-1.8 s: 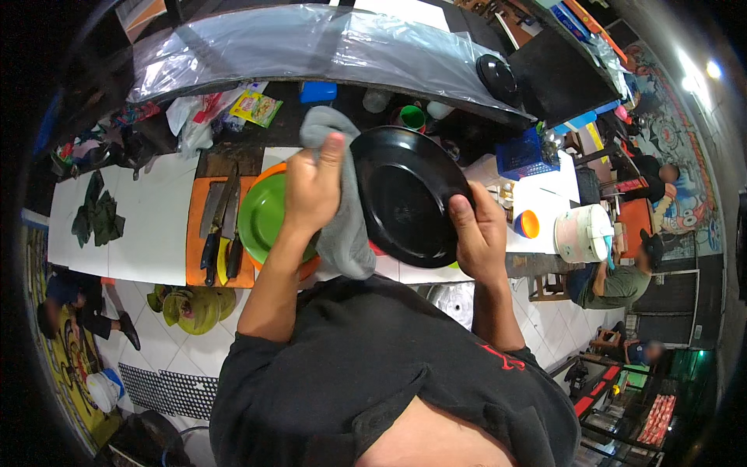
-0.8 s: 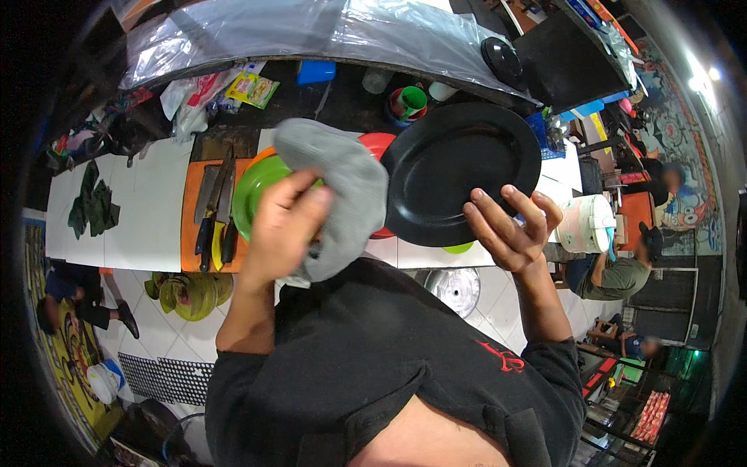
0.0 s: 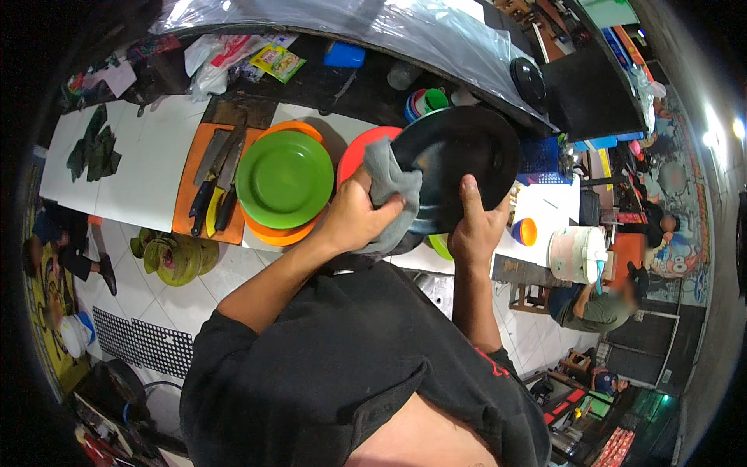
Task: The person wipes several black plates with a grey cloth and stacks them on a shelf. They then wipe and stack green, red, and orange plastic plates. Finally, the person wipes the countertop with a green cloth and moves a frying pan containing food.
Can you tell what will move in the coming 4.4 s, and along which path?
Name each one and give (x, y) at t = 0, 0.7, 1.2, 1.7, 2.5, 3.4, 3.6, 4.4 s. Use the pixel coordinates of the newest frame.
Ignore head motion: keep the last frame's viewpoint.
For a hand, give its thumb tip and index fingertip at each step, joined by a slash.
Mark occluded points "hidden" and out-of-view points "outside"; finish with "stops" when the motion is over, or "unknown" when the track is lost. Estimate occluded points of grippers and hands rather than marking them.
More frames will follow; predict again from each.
grey cloth: (394, 196) (366, 173) (400, 190) (391, 234) (441, 220) (434, 212) (447, 220) (419, 248)
black oval plate: (453, 169) (428, 174) (444, 168) (436, 251) (468, 188) (472, 252) (469, 247) (480, 248)
left hand: (398, 196)/(391, 170) (378, 130)/(363, 117) (409, 147)/(408, 126) (404, 205)/(441, 204) (453, 204)/(445, 199) (427, 211)/(430, 192) (446, 226)/(445, 213) (423, 250)/(423, 243)
right hand: (467, 179)/(481, 161) (449, 194)/(457, 176) (454, 176)/(447, 164) (447, 251)/(451, 225) (498, 219)/(490, 215) (473, 270)/(478, 267) (472, 271)/(479, 270) (516, 76)/(518, 74)

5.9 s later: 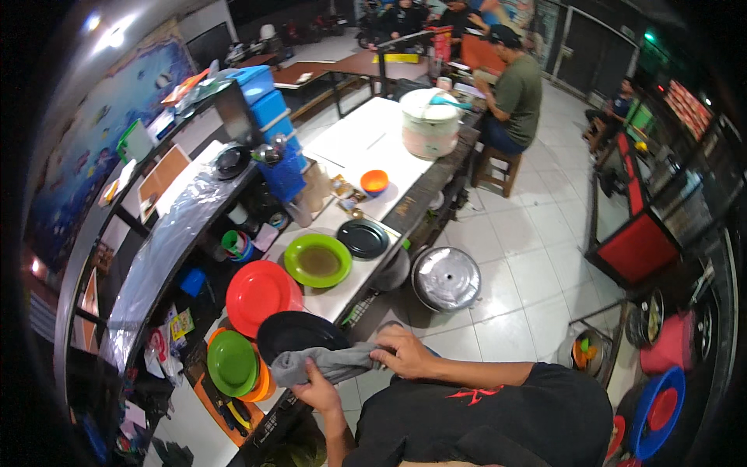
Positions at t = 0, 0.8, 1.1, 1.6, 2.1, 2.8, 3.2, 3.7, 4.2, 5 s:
grey cloth: (327, 363) (517, 397) (565, 422) (545, 404) (542, 404) (449, 363) (372, 363) (347, 316) (345, 315) (388, 359)
black oval plate: (301, 340) (539, 387) (581, 410) (557, 388) (555, 400) (490, 345) (409, 368) (378, 312) (370, 321) (418, 364)
left hand: (306, 359)/(298, 358) (509, 417)/(501, 400) (557, 428)/(552, 419) (544, 409)/(535, 404) (542, 419)/(521, 401) (440, 367)/(423, 347) (352, 357)/(344, 350) (345, 320)/(334, 306) (316, 321)/(313, 320) (373, 372)/(376, 374)
right hand: (375, 353)/(375, 345) (515, 428)/(524, 394) (582, 412)/(585, 399) (575, 403)/(575, 395) (568, 396)/(563, 387) (506, 357)/(502, 339) (407, 358)/(396, 343) (366, 282)/(357, 272) (377, 296)/(372, 287) (416, 374)/(414, 359)

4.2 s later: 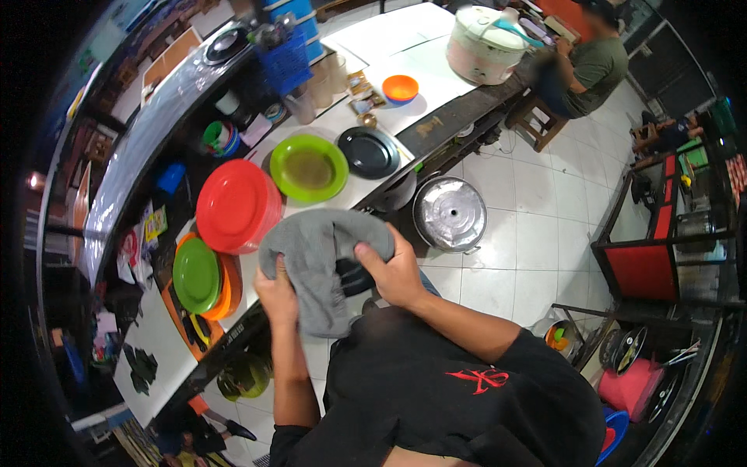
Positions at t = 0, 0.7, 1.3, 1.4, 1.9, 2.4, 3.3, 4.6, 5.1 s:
grey cloth: (317, 257) (360, 310) (340, 284) (327, 272) (251, 281) (310, 264) (452, 234) (199, 208) (354, 201)
black oval plate: (348, 266) (389, 327) (379, 310) (372, 299) (383, 148) (361, 145) stops
black oval plate: (228, 44) (228, 44) (228, 44) (228, 44) (228, 44) (228, 44) (230, 43) (194, 241) (198, 204)
left hand: (282, 256)/(279, 251) (339, 321)/(343, 321) (330, 293)/(328, 281) (299, 268)/(297, 258) (230, 281)/(233, 275) (305, 248)/(305, 250) (237, 62)/(238, 38) (195, 219)/(192, 214) (186, 208)/(192, 205)
right hand: (361, 247)/(359, 229) (385, 343)/(389, 323) (380, 315)/(391, 289) (374, 301)/(385, 270) (399, 149)/(410, 140) (373, 163)/(380, 138) (457, 229)/(460, 228) (208, 217)/(214, 208) (364, 183)/(379, 157)

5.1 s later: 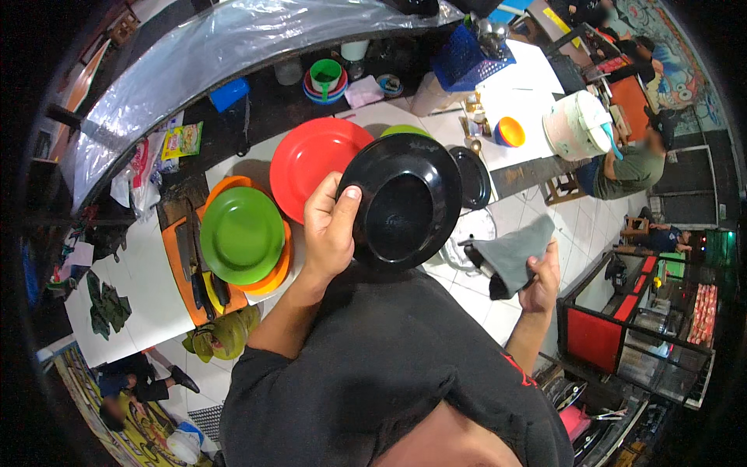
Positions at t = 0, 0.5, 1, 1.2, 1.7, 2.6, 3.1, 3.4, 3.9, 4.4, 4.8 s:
grey cloth: (511, 255) (528, 232) (459, 199) (463, 195) (457, 171) (465, 213) (485, 257) (544, 215) (462, 203) (448, 210) (427, 207)
black oval plate: (399, 202) (410, 224) (424, 253) (429, 248) (435, 243) (406, 199) (441, 215) (428, 203) (424, 185) (414, 161) (415, 159)
left hand: (352, 186)/(365, 187) (387, 217)/(399, 195) (416, 236)/(417, 220) (423, 237)/(424, 227) (413, 225)/(415, 217) (349, 157)/(375, 150) (377, 202)/(408, 191) (362, 193)/(396, 179) (368, 195)/(391, 185) (355, 186)/(381, 180) (356, 187)/(379, 190)
right hand: (537, 253)/(542, 230) (553, 235)/(561, 217) (435, 233)/(444, 215) (447, 215)/(453, 210) (461, 185)/(468, 188) (434, 258)/(433, 242) (502, 199)/(513, 186) (588, 193)/(590, 186) (423, 250)/(416, 237) (412, 240)/(408, 232) (407, 233)/(397, 226)

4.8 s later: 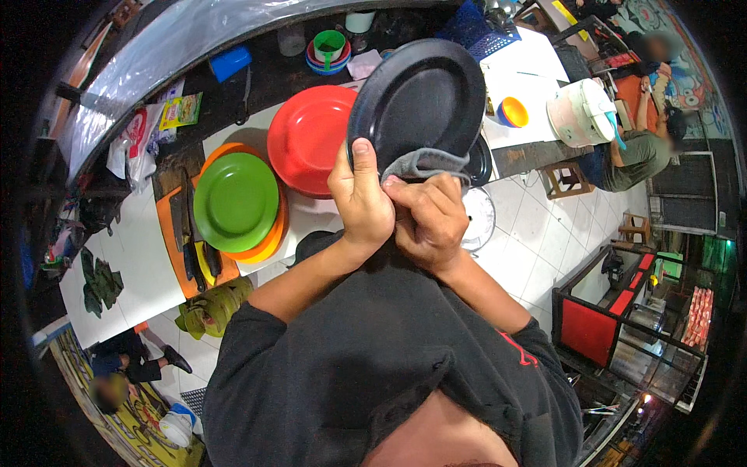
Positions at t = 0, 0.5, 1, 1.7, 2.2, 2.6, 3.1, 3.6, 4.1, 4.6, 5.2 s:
grey cloth: (427, 166) (460, 122) (425, 169) (524, 165) (487, 113) (460, 142) (410, 232) (494, 176) (497, 139) (501, 138) (496, 184)
black oval plate: (417, 114) (409, 120) (406, 108) (421, 200) (439, 194) (414, 215) (423, 141) (438, 106) (480, 99) (488, 105) (472, 102)
left hand: (354, 140)/(378, 146) (348, 137)/(377, 130) (337, 128)/(366, 131) (415, 193)/(423, 169) (410, 196)/(418, 181) (403, 199)/(408, 183) (373, 148)/(381, 135) (387, 123)/(392, 109) (443, 115)/(439, 105) (467, 132)/(458, 115) (455, 131)/(445, 111)
right hand: (406, 194)/(395, 183) (438, 158)/(432, 145) (420, 190)/(409, 180) (458, 156)/(456, 145) (479, 138)/(479, 132) (428, 185)/(418, 161) (429, 167)/(431, 158) (487, 173)/(496, 156) (487, 175)/(488, 148) (493, 171)/(496, 147) (501, 149)/(501, 128)

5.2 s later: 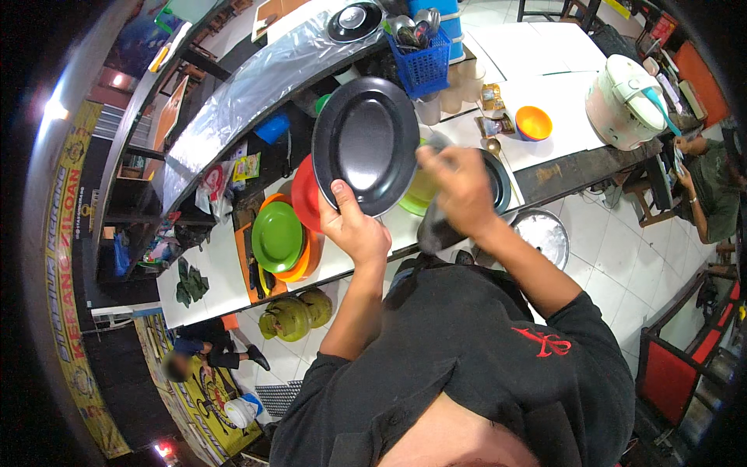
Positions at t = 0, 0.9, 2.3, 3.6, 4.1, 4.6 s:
grey cloth: (437, 216) (490, 266) hidden (445, 236) (291, 187) (323, 221)
black oval plate: (365, 146) (497, 182) (453, 178) stops
black oval plate: (355, 21) (355, 21) (351, 21) (255, 153) (267, 184) (293, 249)
left hand: (332, 182)/(336, 165) (419, 219)/(423, 216) (385, 32)/(385, 11) (258, 185)/(261, 159) (271, 209)/(287, 187) (310, 234)/(316, 214)
right hand: (444, 177)/(430, 156) (508, 211)/(504, 223) (499, 306)/(503, 314) (480, 218)/(481, 208) (305, 168)/(276, 133) (336, 198)/(314, 166)

